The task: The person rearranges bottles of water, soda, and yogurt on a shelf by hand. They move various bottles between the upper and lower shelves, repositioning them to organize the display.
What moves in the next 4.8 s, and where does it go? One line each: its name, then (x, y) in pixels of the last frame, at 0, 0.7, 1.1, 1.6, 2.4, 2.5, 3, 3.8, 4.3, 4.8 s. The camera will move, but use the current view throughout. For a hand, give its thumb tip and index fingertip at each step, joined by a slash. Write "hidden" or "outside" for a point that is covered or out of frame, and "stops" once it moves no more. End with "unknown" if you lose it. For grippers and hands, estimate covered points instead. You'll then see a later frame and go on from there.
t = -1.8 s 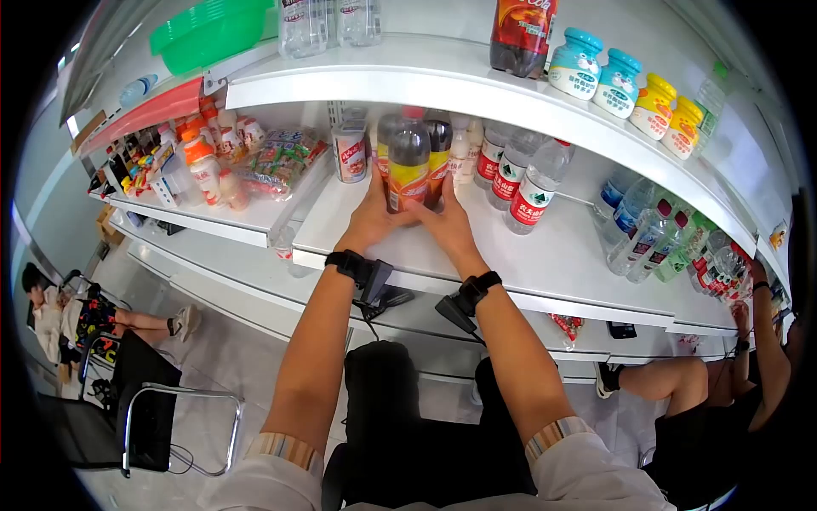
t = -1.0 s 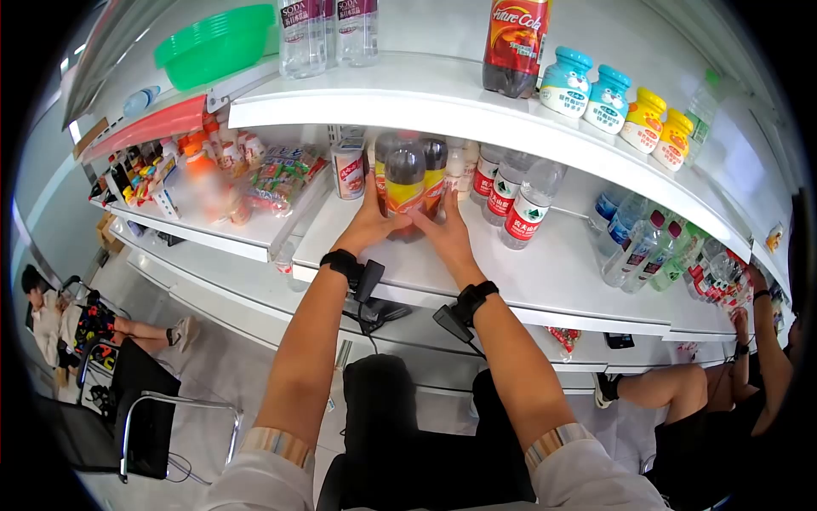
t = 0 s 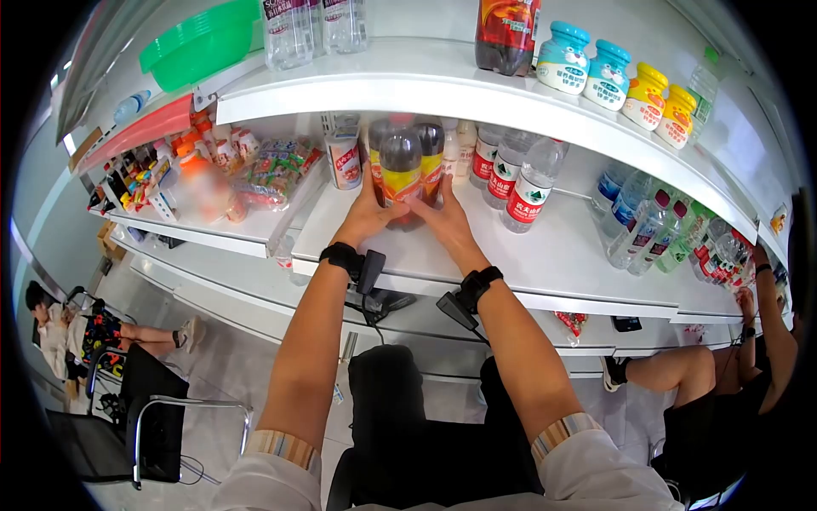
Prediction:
pair of purple-capped soda water bottles: (647, 235) (647, 235) (647, 235) (647, 235) (657, 231) (657, 231) (635, 226) (591, 169) (589, 165) (589, 179)
left hand: (410, 205)/(371, 153) (412, 205)/(369, 157) (412, 213)/(367, 163) (405, 230)/(361, 178) (371, 199)/(344, 172) (360, 196)/(336, 172) (348, 202)/(344, 194) (359, 211)/(361, 207) (362, 211)/(365, 209) (383, 217)/(372, 210)
right hand: (406, 192)/(433, 170) (407, 193)/(440, 166) (410, 204)/(442, 175) (467, 230)/(471, 219) (625, 232)/(675, 242) (624, 232)/(673, 242) (603, 234)/(653, 230) (560, 174)/(611, 176) (559, 168)/(609, 171) (555, 169)/(609, 178)

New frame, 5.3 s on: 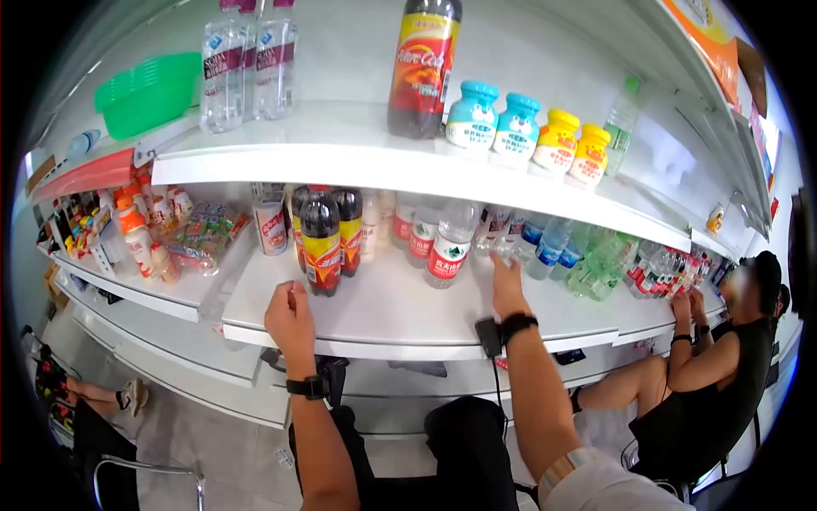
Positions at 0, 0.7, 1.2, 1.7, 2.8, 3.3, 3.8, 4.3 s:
purple-capped soda water bottle: (223, 66) (223, 66) (223, 66) (232, 57) (452, 282) (481, 280) (527, 253) (527, 242)
left hand: (297, 281)/(295, 284) (282, 278)/(291, 282) (222, 105)/(227, 77) (244, 102)/(248, 93) (451, 319)/(424, 284) (433, 325)/(433, 311) (406, 321)/(411, 312) (412, 323)/(414, 315)
right hand: (488, 249)/(505, 252) (458, 299)/(463, 318) (462, 296)/(465, 316) (461, 299)/(465, 318) (467, 309)/(470, 299) (449, 312)/(487, 284) (503, 285)/(518, 279) (492, 290)/(503, 274)

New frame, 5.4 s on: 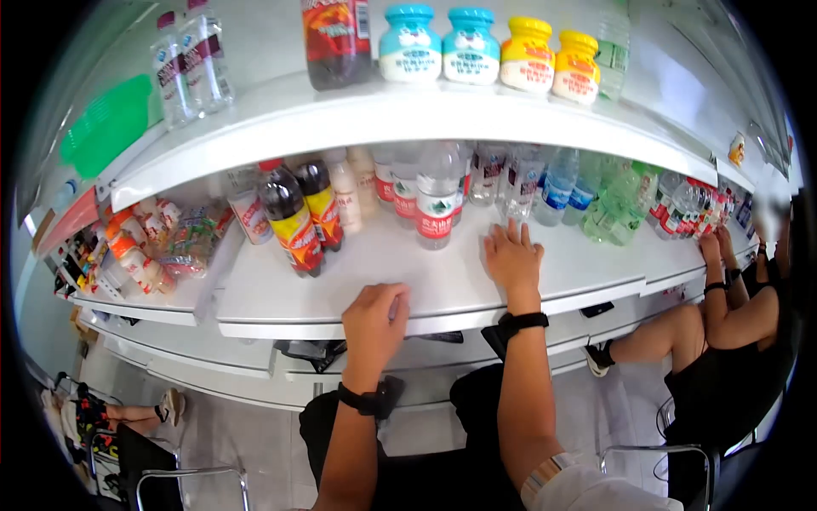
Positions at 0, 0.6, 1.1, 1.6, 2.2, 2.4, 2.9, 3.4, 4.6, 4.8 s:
left hand: (401, 295)/(402, 288) (402, 293)/(403, 285) (404, 294)/(403, 284) (400, 290)/(397, 283) (400, 294)/(400, 287) (401, 292)/(398, 285) (277, 289)/(275, 286) (366, 342)/(365, 348) (237, 240)/(233, 241) (187, 66)/(192, 38)
right hand: (488, 238)/(497, 223) (455, 267)/(460, 256) (415, 335)/(406, 324) (433, 397)/(433, 403) (431, 280)/(441, 294) (434, 261)/(443, 276) (431, 259)/(439, 275) (437, 256)/(445, 273) stops

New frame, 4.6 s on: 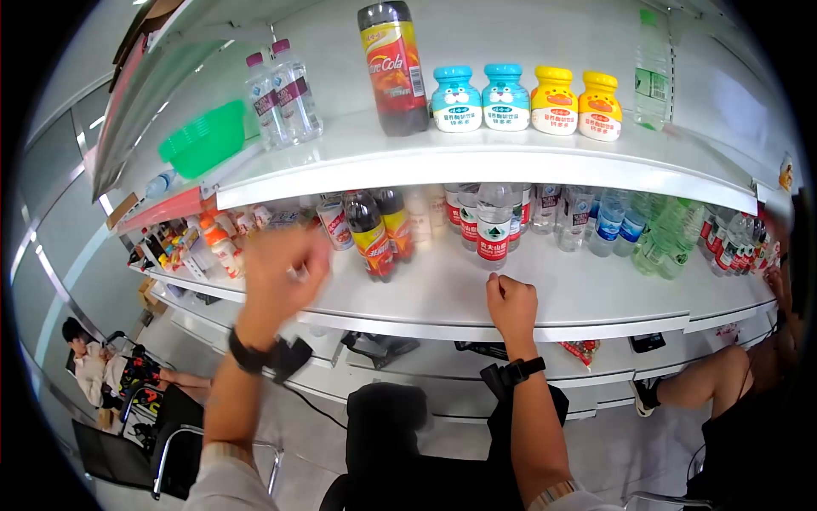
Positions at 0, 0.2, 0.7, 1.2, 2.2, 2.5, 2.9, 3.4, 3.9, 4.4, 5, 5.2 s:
purple-capped soda water bottle: (296, 93) (296, 93) (295, 94) (301, 93) (477, 253) (485, 247) (514, 252) (559, 231) (554, 216) (547, 214) stops
left hand: (323, 242)/(320, 243) (282, 109)/(283, 86) (298, 113)/(307, 82) (309, 110)/(308, 92) (483, 292)/(486, 274) (479, 294)/(470, 267) (476, 295)/(484, 281) (483, 300)/(486, 294) (482, 301)/(487, 294) (482, 304)/(487, 295) (442, 285)/(445, 273) (302, 193)/(301, 180)
right hand: (491, 272)/(496, 289) (493, 271)/(497, 288) (493, 272)/(498, 289) (494, 272)/(497, 287) (506, 269)/(506, 281) (497, 273)/(504, 268) (490, 284)/(525, 257) (541, 262)/(571, 249) (535, 270)/(540, 251) (532, 268)/(538, 245) (528, 267)/(537, 255) (529, 268)/(537, 257)

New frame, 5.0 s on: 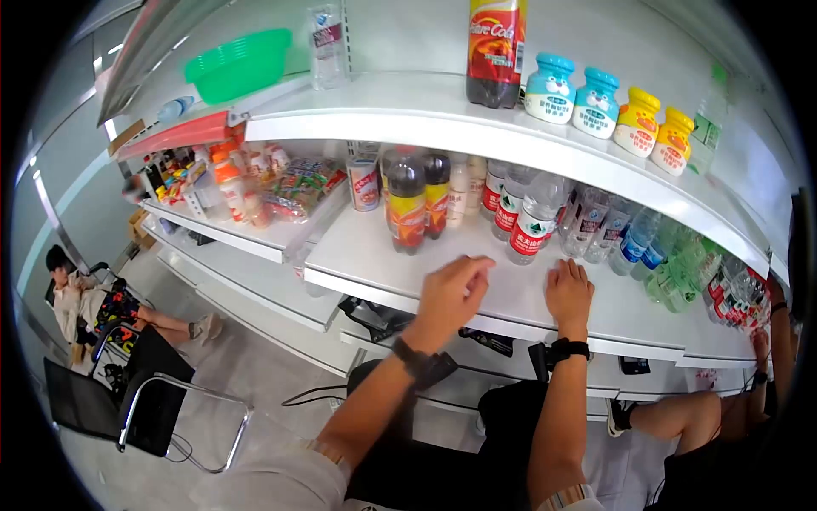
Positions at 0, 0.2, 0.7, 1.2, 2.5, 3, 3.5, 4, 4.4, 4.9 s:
purple-capped soda water bottle: (328, 41) (328, 41) (326, 23) (306, 16) (541, 335) (608, 244) (613, 233) stops
left hand: (483, 271)/(490, 260) (377, 138)/(377, 123) (347, 63)/(346, 55) (337, 85)/(339, 63) (484, 365)/(517, 351) (402, 384)/(411, 358) (414, 378)/(406, 361) (426, 378)/(416, 365) (438, 382)/(430, 367) (451, 381)/(448, 369)
right hand: (552, 269)/(561, 259) (552, 270)/(560, 261) (551, 269)/(559, 258) (552, 266)/(559, 255) (510, 308)/(533, 293) (571, 257)/(604, 250) (580, 253)/(604, 254) (580, 253)/(608, 252) (579, 255)/(608, 252) (584, 262)/(610, 259)

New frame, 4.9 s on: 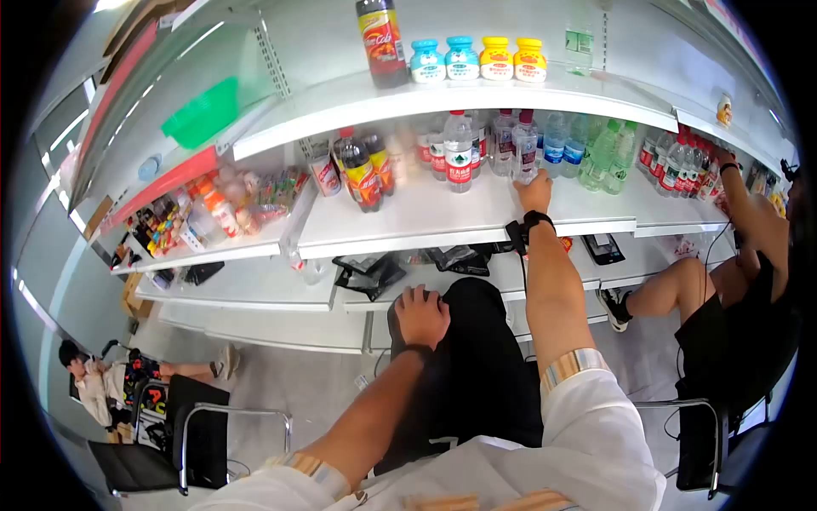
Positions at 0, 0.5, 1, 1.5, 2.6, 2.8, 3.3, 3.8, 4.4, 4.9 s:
red-capped Future Cola bottle: (382, 38) (382, 38) (382, 38) (381, 32) (393, 92) (441, 163) (444, 170) (508, 166) (581, 157) (572, 154)
left hand: (439, 298)/(434, 290) (452, 289)/(445, 283) (461, 227)/(460, 216) (380, 40)/(330, 26) (435, 116)/(397, 90) (465, 187)/(435, 163) (454, 193)/(430, 178) (474, 216)/(474, 207) stops
right hand: (514, 176)/(536, 166) (501, 195)/(511, 204) (503, 196)/(509, 208) (503, 195)/(509, 208) (505, 194)/(509, 208) (505, 194)/(510, 208) (497, 193)/(509, 205) (494, 188)/(519, 169) (562, 168)/(587, 168) (556, 162)/(577, 160)

